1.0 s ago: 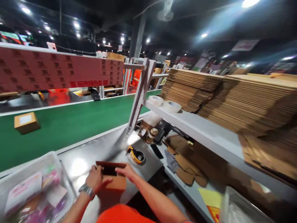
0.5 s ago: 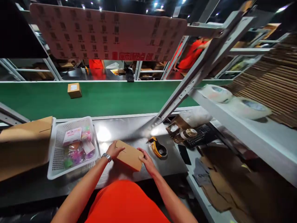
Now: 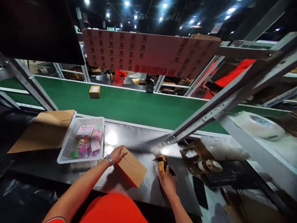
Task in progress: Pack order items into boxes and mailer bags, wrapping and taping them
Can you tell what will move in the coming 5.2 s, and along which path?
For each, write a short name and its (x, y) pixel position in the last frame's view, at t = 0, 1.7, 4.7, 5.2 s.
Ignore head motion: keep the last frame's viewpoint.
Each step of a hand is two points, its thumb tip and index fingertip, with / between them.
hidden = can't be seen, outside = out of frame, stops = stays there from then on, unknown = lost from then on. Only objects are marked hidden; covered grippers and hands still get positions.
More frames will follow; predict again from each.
small brown cardboard box: (131, 168) (124, 170) (132, 155) (136, 158)
yellow and black tape dispenser: (163, 168) (131, 159) hidden (152, 163)
left hand: (126, 152)/(126, 149) (125, 144)/(122, 151) (126, 148)/(127, 137) (98, 143)/(94, 134)
right hand: (158, 172)/(163, 167) (134, 164)/(135, 158) (150, 156)/(152, 154) (146, 160)/(153, 156)

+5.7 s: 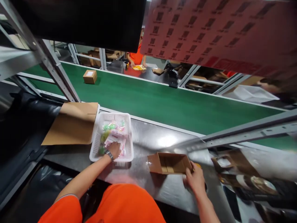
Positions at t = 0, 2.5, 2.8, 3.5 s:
small brown cardboard box: (171, 164) (169, 171) (185, 178) (177, 168)
white plastic basket: (113, 137) (113, 137) (113, 137) (124, 149)
flat white and pink packet: (116, 139) hidden hidden (172, 172)
bunch of bagged colorful toys: (109, 134) (109, 134) (109, 134) (123, 148)
right hand: (186, 167)/(187, 162) (159, 187)/(165, 192) (181, 186)/(179, 181) (141, 164)/(140, 152)

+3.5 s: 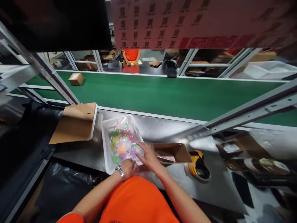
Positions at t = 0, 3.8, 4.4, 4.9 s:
bunch of bagged colorful toys: (123, 142) (177, 159) (168, 155) (168, 155)
bagged pale pink and purple toys: hidden (132, 137) (127, 134) (119, 130)
left hand: (136, 166)/(136, 167) (173, 161)/(184, 153) (132, 141)/(132, 134) (118, 129)/(121, 127)
right hand: (136, 153)/(135, 143) (184, 149)/(179, 146) (157, 137)/(153, 131) (151, 134)/(152, 135)

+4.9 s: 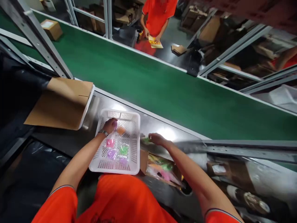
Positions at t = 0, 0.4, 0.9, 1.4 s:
small brown cardboard box: (161, 170) (168, 173) (166, 170) (159, 167)
bagged pale pink and purple toys: (114, 126) (167, 172) (157, 171) (153, 164)
left hand: (114, 124)/(117, 121) (158, 170)/(167, 165) (155, 178)/(162, 162) (111, 163)/(113, 145)
right hand: (148, 138)/(150, 139) (175, 178)/(169, 172) (159, 172)/(153, 170) (123, 165)/(120, 151)

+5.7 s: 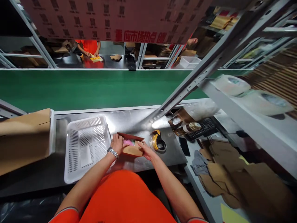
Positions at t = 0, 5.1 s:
small brown cardboard box: (130, 146) (141, 147)
left hand: (128, 143)/(122, 141) (132, 137)/(130, 146)
right hand: (136, 143)/(138, 143) (148, 152)/(151, 142)

